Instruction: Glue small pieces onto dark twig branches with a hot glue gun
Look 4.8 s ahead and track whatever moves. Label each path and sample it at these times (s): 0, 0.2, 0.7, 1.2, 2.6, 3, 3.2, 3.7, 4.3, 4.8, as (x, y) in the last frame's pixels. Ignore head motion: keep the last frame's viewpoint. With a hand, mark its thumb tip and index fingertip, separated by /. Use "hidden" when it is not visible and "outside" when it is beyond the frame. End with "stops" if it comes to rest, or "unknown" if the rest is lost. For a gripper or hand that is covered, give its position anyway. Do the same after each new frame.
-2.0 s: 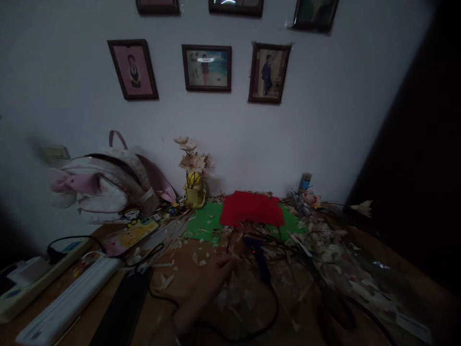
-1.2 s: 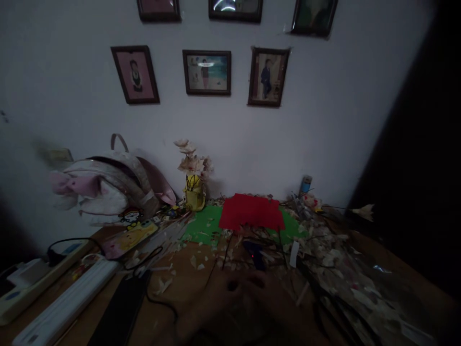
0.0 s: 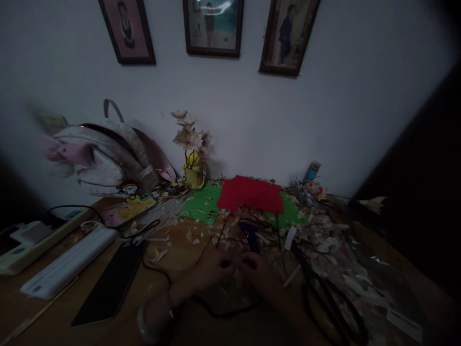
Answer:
left hand: (232, 267)/(238, 273) (232, 262)/(236, 271) (238, 258)/(241, 267) (211, 244)/(213, 245) (236, 251)/(237, 256) (236, 251)/(231, 259) (238, 250)/(233, 258) (241, 253)/(237, 270) (231, 244)/(231, 263) (236, 248)/(237, 257)
right hand: (239, 261)/(237, 264) (243, 258)/(242, 262) (237, 258)/(235, 263) (239, 258)/(238, 265) (237, 257)/(232, 262) (235, 261)/(231, 267) (235, 261)/(233, 267) (237, 266)/(236, 276) (236, 264)/(232, 271) (242, 255)/(237, 263)

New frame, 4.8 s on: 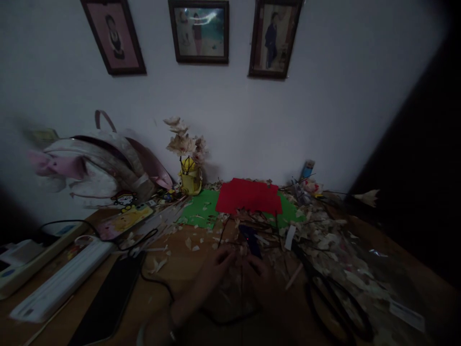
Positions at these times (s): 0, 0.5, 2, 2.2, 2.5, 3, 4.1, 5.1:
thin dark twig: (241, 279) (246, 282) (250, 269) (250, 270) (251, 271) (249, 272) (244, 278) (241, 282)
small pale petal piece: (238, 251) (242, 256) (243, 262) (241, 261) (239, 261) hidden (240, 251) (240, 255)
left hand: (237, 252)/(238, 261) (238, 257)/(241, 261) (243, 261)/(239, 279) (237, 258)/(235, 267) (240, 264)/(236, 270) (237, 257)/(238, 269) (237, 254)/(231, 267) (239, 257)/(236, 264)
right hand: (243, 259)/(239, 267) (246, 257)/(237, 259) (253, 259)/(247, 257) unknown

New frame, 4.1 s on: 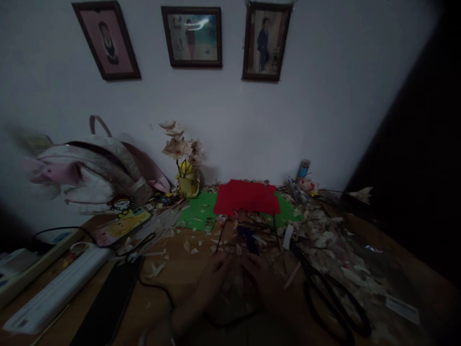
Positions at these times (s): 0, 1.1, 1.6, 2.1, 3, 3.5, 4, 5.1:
thin dark twig: (242, 280) (239, 284) (240, 283) (238, 283) (237, 286) (234, 285) (237, 285) (239, 286)
left hand: (235, 256)/(230, 269) (237, 258)/(234, 266) (229, 258)/(228, 263) (230, 250)/(232, 254) (237, 258)/(237, 265) (236, 258)/(238, 263) (237, 263)/(239, 265) (234, 266)/(234, 264)
right hand: (241, 259)/(237, 261) (237, 264)/(235, 266) (242, 257)/(239, 260) (239, 260)/(234, 262) (236, 266)/(234, 272) (236, 265)/(231, 268) (236, 268)/(238, 278) (234, 273)/(229, 274)

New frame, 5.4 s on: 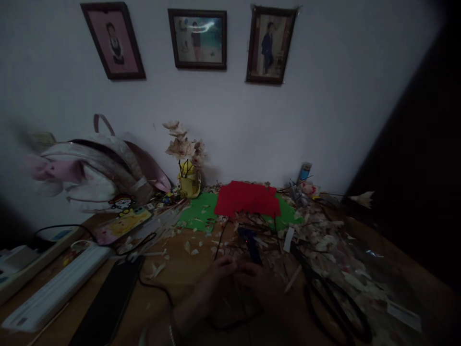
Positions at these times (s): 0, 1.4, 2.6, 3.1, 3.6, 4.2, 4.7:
left hand: (237, 267)/(236, 265) (237, 266)/(239, 265) (238, 261)/(238, 269) (239, 261)/(239, 271) (231, 253)/(230, 264) (233, 257)/(236, 247) (233, 260)/(237, 253)
right hand: (234, 276)/(228, 269) (237, 271)/(239, 281) (240, 270)/(241, 279) (241, 271)/(239, 275) (236, 275)/(239, 282) stops

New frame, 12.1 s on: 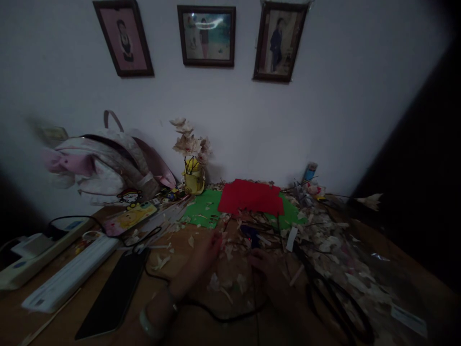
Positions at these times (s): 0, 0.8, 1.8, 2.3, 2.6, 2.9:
thin dark twig: (253, 277) (252, 277) (249, 281) (240, 285) (239, 285) (242, 281)
small pale petal piece: (223, 234) (235, 252) (232, 248) (229, 248) (228, 248) (230, 245)
left hand: (220, 240)/(222, 239) (241, 262)/(233, 258) (224, 250)/(229, 247) unknown
right hand: (249, 259)/(249, 261) (242, 256)/(242, 263) (244, 256)/(244, 267) (239, 266)/(237, 271) (236, 265)/(237, 277) (239, 260)/(235, 267)

